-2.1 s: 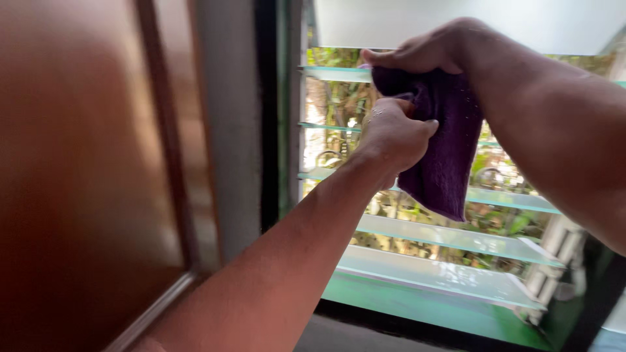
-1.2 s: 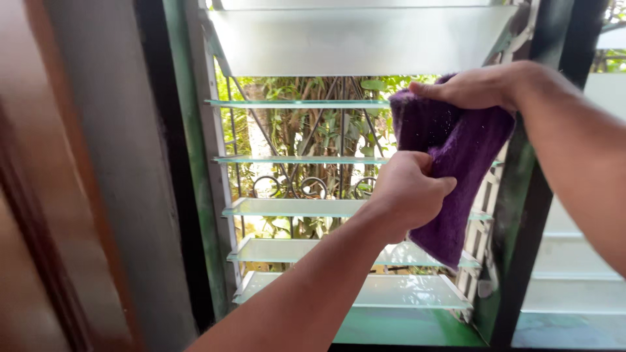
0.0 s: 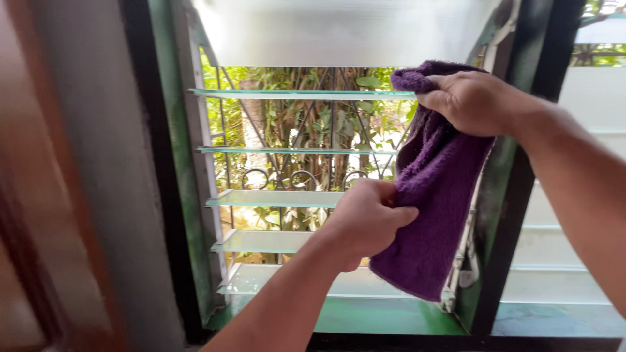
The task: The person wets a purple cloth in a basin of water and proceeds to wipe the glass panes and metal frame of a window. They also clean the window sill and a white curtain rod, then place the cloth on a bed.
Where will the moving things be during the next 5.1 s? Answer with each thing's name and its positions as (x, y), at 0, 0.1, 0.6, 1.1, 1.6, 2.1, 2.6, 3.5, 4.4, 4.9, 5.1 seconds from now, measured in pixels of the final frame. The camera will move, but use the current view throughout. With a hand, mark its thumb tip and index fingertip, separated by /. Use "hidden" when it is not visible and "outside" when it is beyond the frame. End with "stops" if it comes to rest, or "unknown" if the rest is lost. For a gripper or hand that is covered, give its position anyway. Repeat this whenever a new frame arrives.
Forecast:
purple cloth: (435, 186) (447, 187) (485, 196) (553, 200) outside outside outside outside hidden hidden hidden
left hand: (416, 212)/(416, 210) (439, 223)/(432, 218) (444, 278)/(444, 279) (527, 254)/(524, 248) outside outside outside outside unknown
right hand: (420, 96)/(420, 85) (427, 109)/(430, 87) (478, 209)/(488, 183) (571, 107)/(560, 116) (588, 347)/outside outside outside unknown

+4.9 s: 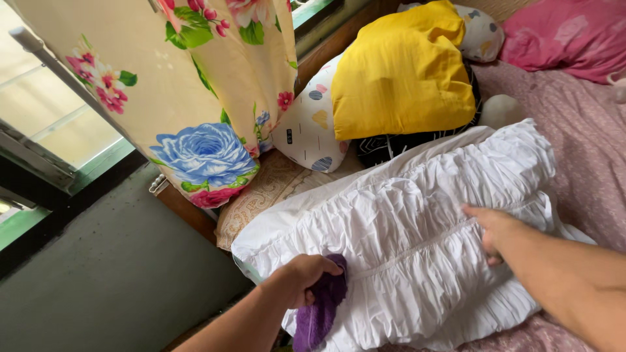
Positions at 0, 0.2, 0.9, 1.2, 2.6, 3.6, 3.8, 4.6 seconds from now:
purple cloth: (321, 303) (331, 299) (428, 265) (454, 256) (291, 121) (121, 317) (147, 294) outside
white ruffled garment: (411, 240) (415, 242) outside (623, 306) (533, 34) stops
floral curtain: (191, 93) (191, 93) (191, 93) (191, 93) (191, 93) (205, 42) (211, 44) (230, 50)
left hand: (338, 268)/(328, 273) (349, 261)/(335, 263) (480, 236)/(484, 246) (504, 222)/(513, 230) (273, 52)/(271, 64) (92, 272)/(87, 268) (90, 271)/(82, 267) outside
right hand: (458, 215)/(460, 227) (445, 214)/(439, 219) outside outside (315, 75)/(309, 63) outside unknown

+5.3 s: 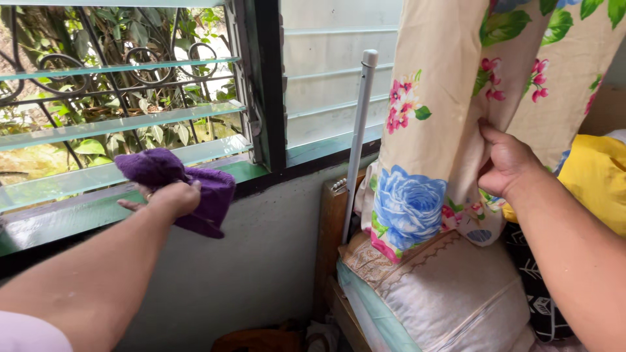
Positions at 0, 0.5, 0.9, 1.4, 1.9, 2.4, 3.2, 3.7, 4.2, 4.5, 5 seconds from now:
purple cloth: (186, 186) (174, 195) stops
floral curtain: (469, 117) (494, 105) (623, 64) outside outside outside outside outside outside outside outside
left hand: (197, 182)/(180, 183) (400, 192)/(387, 127) (571, 134)/(524, 36) outside outside outside outside outside (582, 180)/(570, 180) (624, 134)/(606, 120) (548, 72)/(566, 7)
right hand: (479, 122)/(459, 120) (466, 146)/(466, 152) outside outside outside outside outside outside outside outside outside/(624, 95)

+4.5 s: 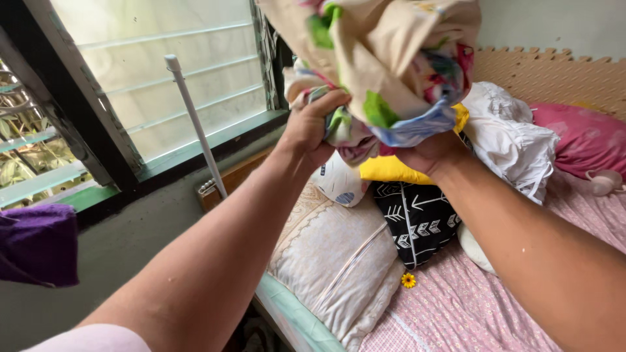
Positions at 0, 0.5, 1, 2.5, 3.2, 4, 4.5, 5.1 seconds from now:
floral curtain: (381, 73) (279, 66) (294, 42) outside outside outside outside outside
left hand: (350, 91)/(354, 81) (283, 48)/outside (282, 75)/(267, 58) outside outside outside outside outside
right hand: (412, 91)/(389, 80) (344, 52)/(306, 62) (319, 2)/(297, 4) outside outside outside outside outside

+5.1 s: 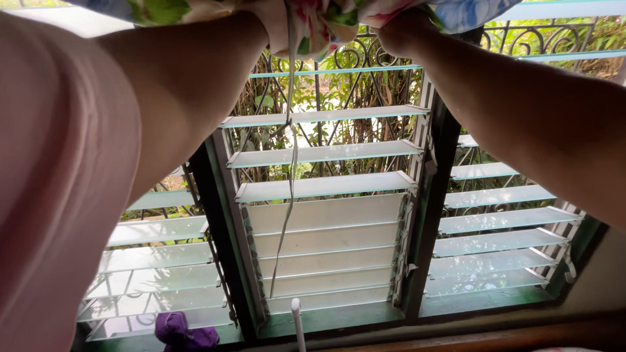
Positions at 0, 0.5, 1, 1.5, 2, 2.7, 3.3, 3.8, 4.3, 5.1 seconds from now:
purple cloth: (184, 334) (184, 334) (184, 334) (184, 334) (184, 334) (184, 334) (184, 334) (184, 334) (173, 341) outside
floral curtain: (318, 22) (281, 44) (262, 95) hidden hidden hidden hidden hidden hidden hidden
frosted glass window louvers: (328, 254) (328, 254) (328, 254) (328, 254) (328, 254) (317, 268) (326, 281) stops
left hand: outside (266, 37)/(280, 60) (290, 224)/(298, 244) outside (311, 340)/(310, 345) (346, 304)/(342, 306) outside outside/(214, 339) (209, 339)/(200, 335) outside
right hand: (372, 23)/(386, 28) (369, 46)/(389, 32) (367, 195)/(355, 177) outside/(363, 341) (388, 349)/(386, 321) (401, 296)/(404, 297) (393, 322)/(395, 316) (328, 334)/(327, 323) (324, 341)/(323, 337) outside

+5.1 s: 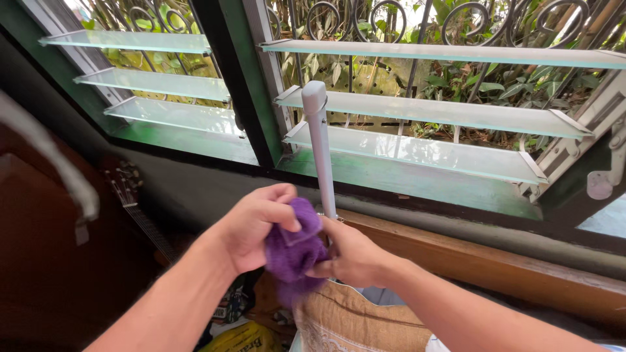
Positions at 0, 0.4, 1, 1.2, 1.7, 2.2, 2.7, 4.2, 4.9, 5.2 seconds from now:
purple cloth: (293, 249) (426, 235) (445, 212) (429, 208) (339, 178) (464, 202) (468, 197) (436, 179) (459, 210) (503, 187)
left hand: (294, 224)/(274, 207) (405, 184)/(390, 153) (394, 207)/(379, 187) (385, 237)/(368, 210) (331, 266)/(312, 241) (387, 262)/(369, 240) (411, 268)/(389, 248) (358, 249)/(341, 238) (449, 236)/(421, 176) (468, 180)/(466, 180)
right hand: (314, 271)/(306, 229) (444, 244)/(426, 220) (440, 201)/(452, 187) (410, 191)/(439, 168) (307, 165)/(304, 143) (441, 171)/(469, 162) (440, 192)/(449, 169) (390, 164)/(390, 156) (466, 157)/(441, 168) (489, 174)/(473, 154)

